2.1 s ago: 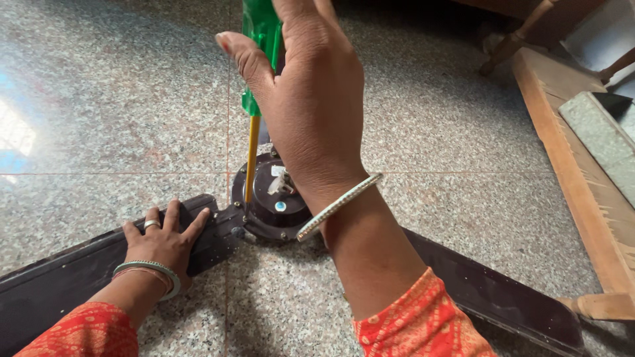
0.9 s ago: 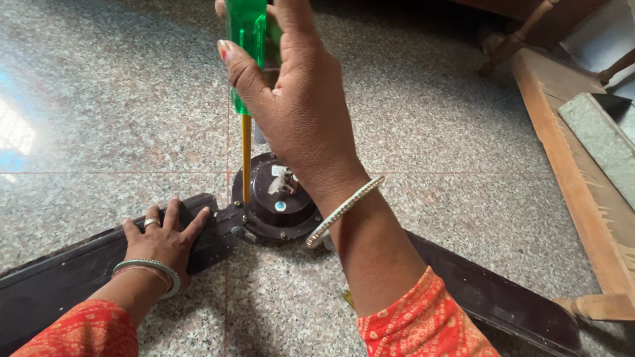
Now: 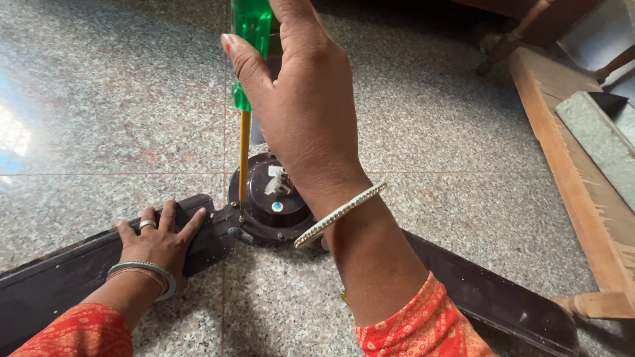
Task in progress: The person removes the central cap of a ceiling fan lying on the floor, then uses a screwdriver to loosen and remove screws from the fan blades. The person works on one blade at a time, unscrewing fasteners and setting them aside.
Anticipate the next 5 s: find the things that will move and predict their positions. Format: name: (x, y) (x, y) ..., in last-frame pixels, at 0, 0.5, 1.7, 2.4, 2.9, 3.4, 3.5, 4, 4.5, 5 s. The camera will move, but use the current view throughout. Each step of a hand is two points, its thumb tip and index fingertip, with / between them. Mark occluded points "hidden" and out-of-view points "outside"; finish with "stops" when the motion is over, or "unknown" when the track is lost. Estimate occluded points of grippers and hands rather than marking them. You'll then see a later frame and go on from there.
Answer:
green-handled screwdriver: (245, 97) (240, 99) (245, 103) (241, 102) (244, 95) (255, 98) (262, 100) (301, 103) (356, 119) (376, 124)
right hand: (228, 45)/outside (212, 41)/outside (224, 57)/(238, 2) (220, 65)/outside (232, 39)/outside (255, 49)/outside (264, 53)/outside (327, 66)/outside (388, 86)/(427, 36) (414, 92)/(453, 51)

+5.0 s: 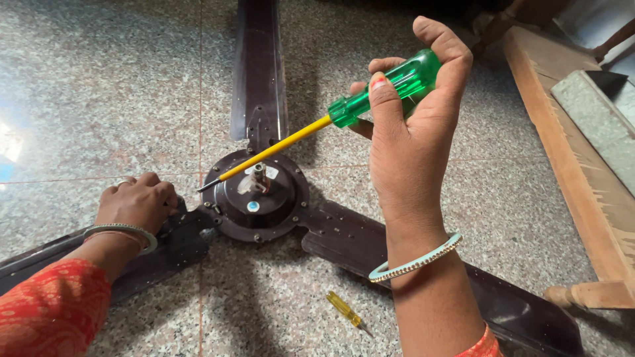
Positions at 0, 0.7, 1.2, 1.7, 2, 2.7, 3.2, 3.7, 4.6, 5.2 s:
green-handled screwdriver: (339, 115) (362, 121) (373, 125) (342, 129) (293, 126) (252, 120) (270, 137) (283, 140) (298, 129) (237, 124)
small blade screw: (217, 220) (215, 216) (210, 216) (151, 203) (114, 188) (98, 176) hidden hidden hidden (80, 195)
left hand: (175, 207)/(171, 203) (211, 218)/(210, 212) (213, 214)/(212, 210) (150, 206)/(146, 200) (117, 188)/(116, 187) (102, 176)/(97, 180) (104, 182)/(99, 185) (100, 192)/(91, 195) (173, 215)/(159, 188) (178, 277)/(189, 205)
right hand: (379, 77)/(419, 27) (404, 85)/(451, 42) (417, 95)/(462, 54) (388, 100)/(429, 59) (335, 100)/(370, 64) (288, 107)/(316, 89) (303, 127)/(326, 115) (316, 129)/(338, 116) (340, 116)/(369, 98) (269, 87)/(293, 55)

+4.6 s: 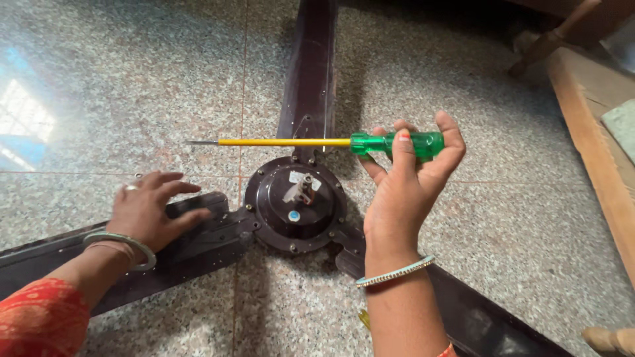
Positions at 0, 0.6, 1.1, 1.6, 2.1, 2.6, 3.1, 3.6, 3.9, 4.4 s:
green-handled screwdriver: (353, 143) (312, 141) (289, 129) (277, 123) (259, 107) (256, 98) (255, 95) (255, 101) (249, 101) (241, 105)
left hand: (207, 217)/(195, 188) (208, 282)/(224, 208) (206, 284)/(223, 201) (202, 285)/(221, 203) (200, 290)/(221, 208) (199, 293)/(221, 212) stops
right hand: (403, 133)/(435, 115) (352, 104)/(389, 72) (312, 83)/(392, 30) (280, 73)/(320, 26) (234, 89)/(271, 52) (240, 113)/(244, 98) (237, 115)/(241, 100) (238, 118)/(244, 106) (231, 119)/(243, 106) (219, 129)/(232, 115)

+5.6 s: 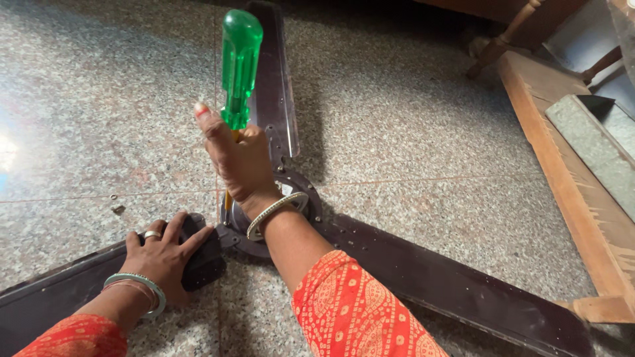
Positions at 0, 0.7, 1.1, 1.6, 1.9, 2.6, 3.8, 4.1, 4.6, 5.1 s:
green-handled screwdriver: (235, 119) (222, 124) (213, 107) (250, 124) (255, 129) (255, 130) (260, 129) (263, 129) stops
right hand: (197, 114)/(218, 156) (185, 128)/(218, 168) (176, 86)/(197, 54) (282, 55)/(241, 98) (293, 61)/(252, 100) (295, 63)/(253, 103) (305, 64)/(259, 103) (310, 63)/(263, 102) (305, 65)/(259, 103) (311, 65)/(264, 102)

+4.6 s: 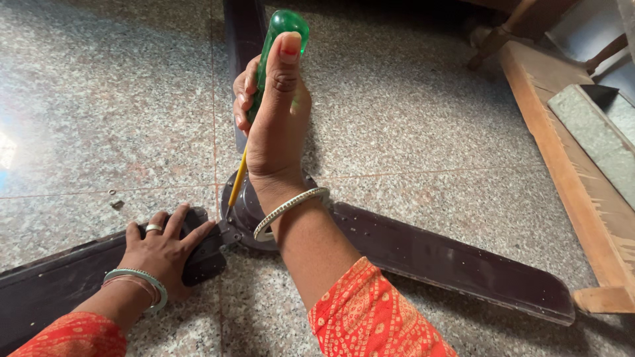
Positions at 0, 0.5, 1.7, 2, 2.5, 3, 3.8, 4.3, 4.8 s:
green-handled screwdriver: (255, 121) (259, 122) (222, 111) (215, 97) (228, 101) (222, 111) (195, 110) (190, 122) (226, 113)
right hand: (299, 52)/(254, 93) (305, 51)/(258, 92) outside/(202, 46) outside outside/(205, 18) outside (178, 52)/(149, 45) (190, 19)/(162, 111) outside/(195, 32)

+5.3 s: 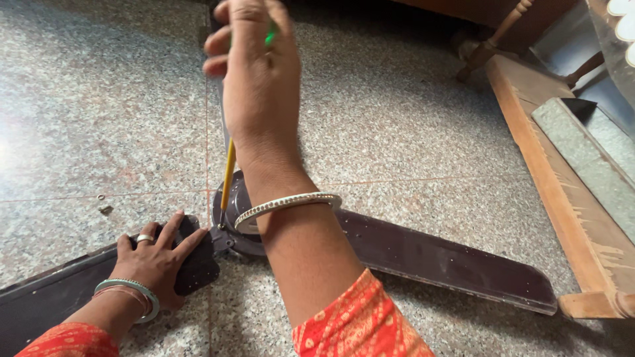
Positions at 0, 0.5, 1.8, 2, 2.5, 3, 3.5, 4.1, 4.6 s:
green-handled screwdriver: (237, 121) (226, 123) (224, 115) (224, 119) (224, 116) (230, 115) (220, 111) (221, 124) (229, 119)
right hand: outside/(220, 23) (202, 17)/(211, 21) outside (190, 2)/(233, 21) (243, 2)/(243, 11) (216, 21)/(210, 17) (229, 25)/(224, 17) (197, 19)/(220, 20) (210, 29)/(238, 20)

